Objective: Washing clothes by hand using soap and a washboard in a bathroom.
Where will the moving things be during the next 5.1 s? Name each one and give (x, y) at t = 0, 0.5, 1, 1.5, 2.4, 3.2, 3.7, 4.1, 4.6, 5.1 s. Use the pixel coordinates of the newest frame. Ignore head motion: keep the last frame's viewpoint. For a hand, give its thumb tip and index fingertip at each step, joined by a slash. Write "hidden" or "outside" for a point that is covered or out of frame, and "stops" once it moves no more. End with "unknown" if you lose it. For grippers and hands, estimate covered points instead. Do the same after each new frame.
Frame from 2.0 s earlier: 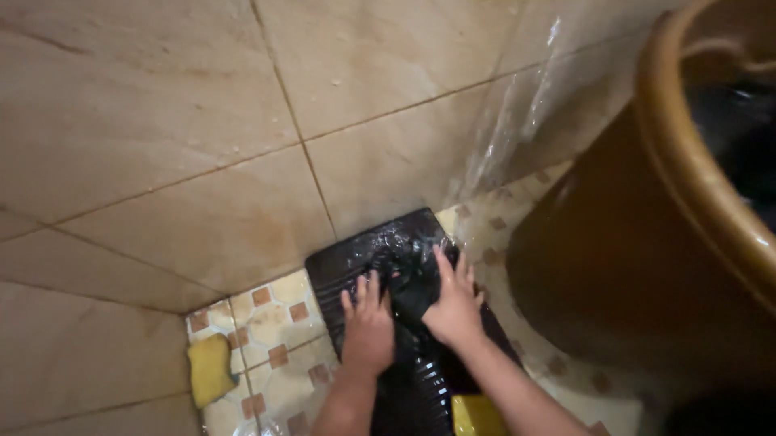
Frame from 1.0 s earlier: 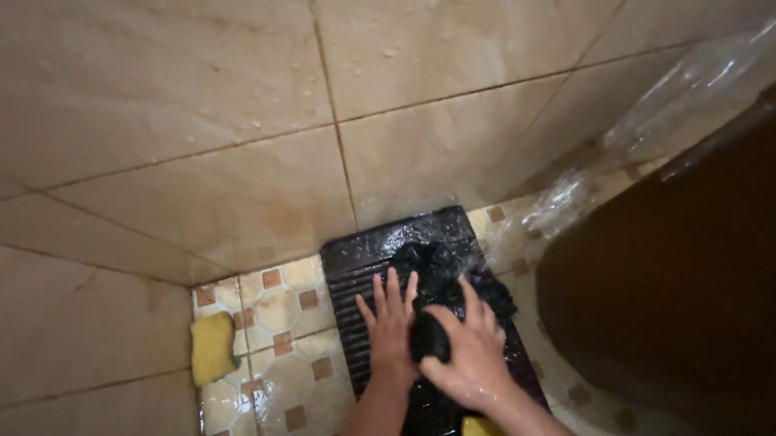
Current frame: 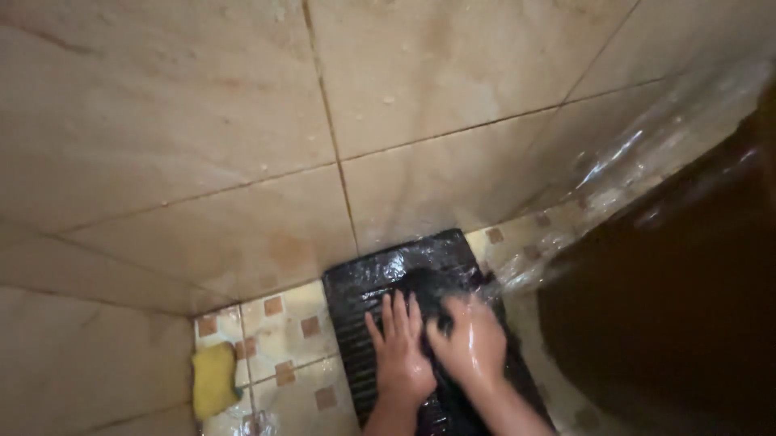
wet black garment: (436, 309) (434, 295) (432, 283) (426, 279) (441, 286) (427, 282) (432, 272) (437, 281) (431, 275) (438, 287)
left hand: (432, 348)/(414, 293) (431, 378)/(416, 288) (429, 368)/(417, 283) (429, 371)/(413, 283) (428, 343)/(419, 277) (434, 305)/(409, 272) (426, 305)/(408, 273) (432, 292)/(414, 260) (428, 307)/(413, 275) (431, 301)/(416, 271)
right hand: (434, 324)/(447, 304) (431, 319)/(444, 303) (430, 302)/(445, 289) (435, 291)/(450, 278) (452, 316)/(463, 283) (437, 249)/(447, 242) (442, 244)/(455, 246) (438, 233)/(451, 233) (437, 254)/(451, 252) (449, 249)/(461, 247)

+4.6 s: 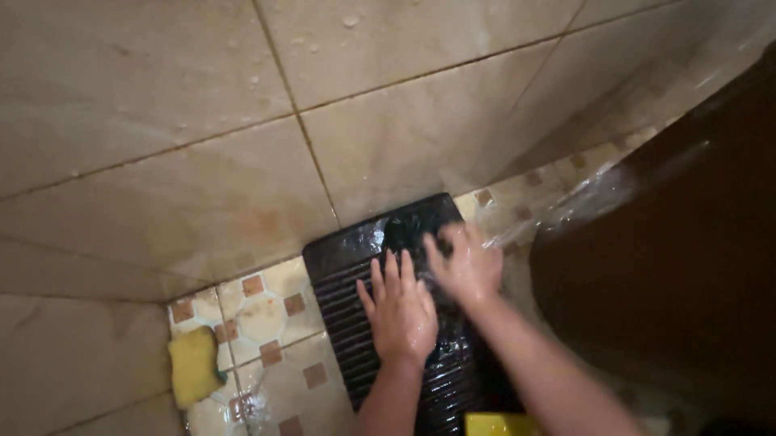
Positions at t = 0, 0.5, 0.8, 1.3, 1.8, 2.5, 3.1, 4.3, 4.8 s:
wet black garment: (422, 253) (430, 265) (429, 250) (436, 250) (427, 253) (433, 270) (435, 247) (431, 261) (429, 254)
left hand: (420, 286)/(403, 254) (424, 280)/(406, 250) (417, 283)/(405, 249) (418, 302)/(404, 257) (418, 294)/(410, 261) (420, 291)/(410, 257) (424, 286)/(418, 245) (419, 292)/(411, 255) (422, 295)/(413, 255)
right hand: (426, 230)/(441, 227) (439, 224)/(452, 221) (442, 289)/(455, 285) (448, 296)/(457, 283) (430, 283)/(462, 245) (440, 303)/(454, 279) (431, 249)/(443, 253) (440, 236)/(451, 240) (443, 228)/(452, 237)

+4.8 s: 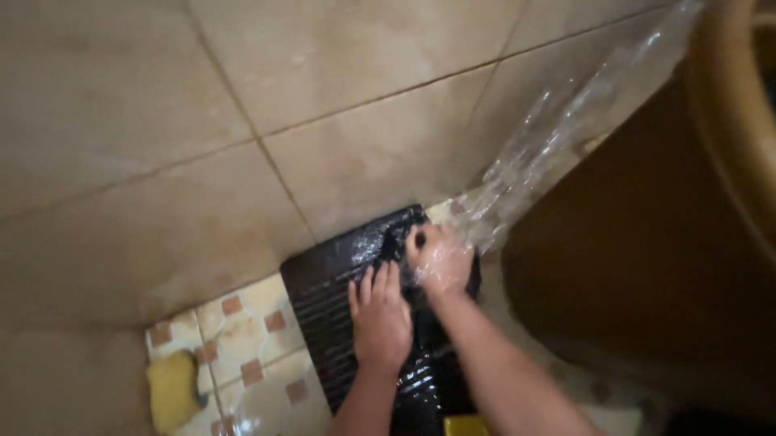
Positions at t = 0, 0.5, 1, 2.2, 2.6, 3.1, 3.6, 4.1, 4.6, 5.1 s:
wet black garment: (406, 266) (405, 249) (422, 293) (428, 310) (447, 300) (435, 306) (457, 312) (458, 302) (436, 290) (488, 289)
left hand: (401, 306)/(391, 267) (399, 298)/(388, 264) (401, 290)/(394, 272) (368, 257)/(419, 258) (453, 260)/(412, 225) (383, 253)/(401, 246) (415, 256)/(344, 234) (459, 280)/(431, 258) (361, 239)/(399, 221) (491, 283)/(444, 230)
right hand: (419, 240)/(428, 248) (418, 235)/(429, 235) (417, 353)/(437, 268) (512, 241)/(409, 257) (462, 241)/(442, 227) (454, 261)/(460, 225) (525, 242)/(430, 253) (485, 253)/(463, 261) (516, 316)/(486, 240) (551, 247)/(468, 245)

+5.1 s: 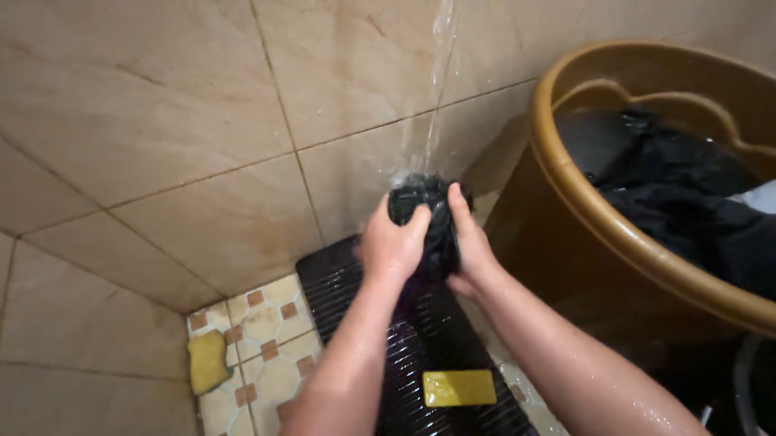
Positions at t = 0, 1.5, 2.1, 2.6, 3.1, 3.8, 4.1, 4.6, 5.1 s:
wet black garment: (430, 224) (439, 235) (429, 241) (407, 236) (417, 229) (413, 252) (413, 256) (398, 267) (409, 251)
left hand: (430, 218)/(405, 196) (439, 199)/(382, 185) (421, 207)/(408, 206) (362, 194)/(390, 191) (378, 206)/(373, 199) (407, 220)/(395, 220) (380, 225)/(390, 226) (370, 231)/(381, 243) (399, 220)/(395, 226)
right hand: (456, 191)/(418, 202) (463, 191)/(431, 184) (441, 193)/(426, 213) (449, 191)/(430, 188) (476, 176)/(413, 188) (423, 203)/(413, 218) (405, 215)/(416, 213) (403, 253)/(406, 213) (420, 219)/(430, 173)

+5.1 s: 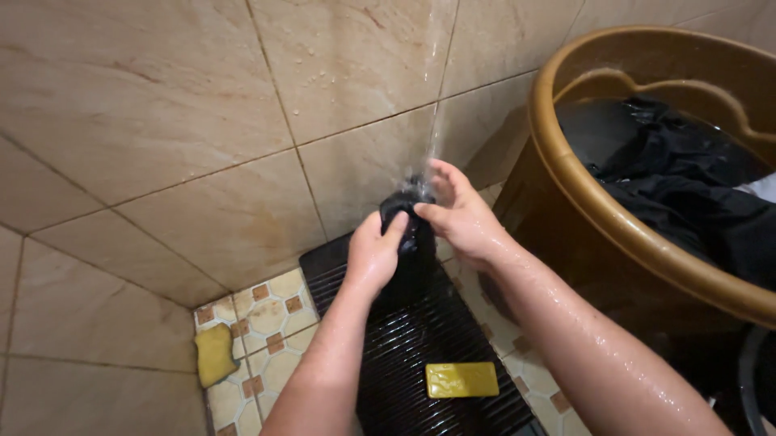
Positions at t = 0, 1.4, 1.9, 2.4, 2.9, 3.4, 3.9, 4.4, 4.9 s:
wet black garment: (410, 242) (413, 249) (407, 245) (406, 245) (406, 245) (397, 252) (388, 207) (419, 247) (420, 287)
left hand: (399, 212)/(396, 218) (396, 202)/(389, 144) (383, 209)/(373, 204) (395, 205)/(374, 206) (386, 205)/(379, 212) (364, 191)/(359, 199) (359, 193)/(373, 203) (384, 207)/(404, 196) (367, 203)/(384, 211)
right hand: (420, 210)/(430, 165) (427, 239)/(439, 177) (432, 201)/(422, 203) (434, 214)/(431, 205) (429, 188)/(429, 198) (411, 237)/(411, 228) (372, 220)/(384, 228) (383, 161)/(395, 187) (374, 218)/(376, 207)

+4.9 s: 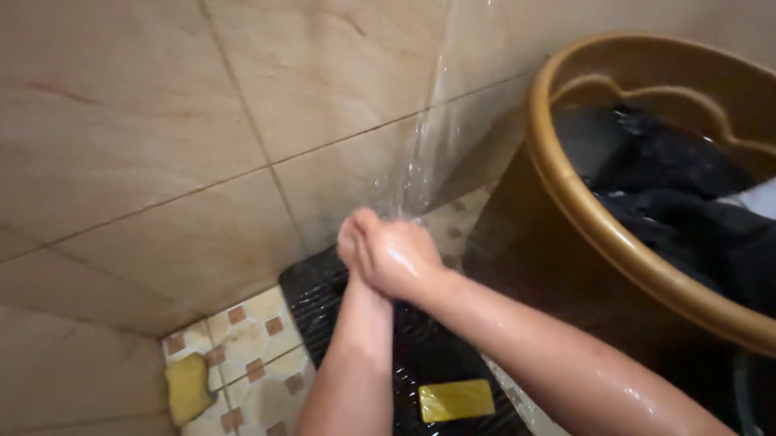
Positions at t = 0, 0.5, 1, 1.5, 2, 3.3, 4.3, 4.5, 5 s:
wet black garment: (410, 315) (418, 270) (401, 334) (402, 283) (401, 265) (393, 258) (375, 206) (386, 218) (416, 240)
left hand: (348, 222)/(368, 232) (344, 221)/(388, 203) (334, 233)/(368, 226) (337, 234)/(365, 218) (332, 211)/(356, 203) (354, 235)/(343, 243) (357, 204)/(370, 187) (325, 205)/(333, 194) (434, 315)/(382, 197)
right hand: (358, 243)/(359, 230) (369, 201)/(368, 168) (346, 251)/(344, 213) (362, 227)/(357, 207) (401, 201)/(401, 199) (425, 226)/(419, 195) (395, 275)/(408, 211) (418, 239)/(423, 204) (412, 229)/(416, 197)

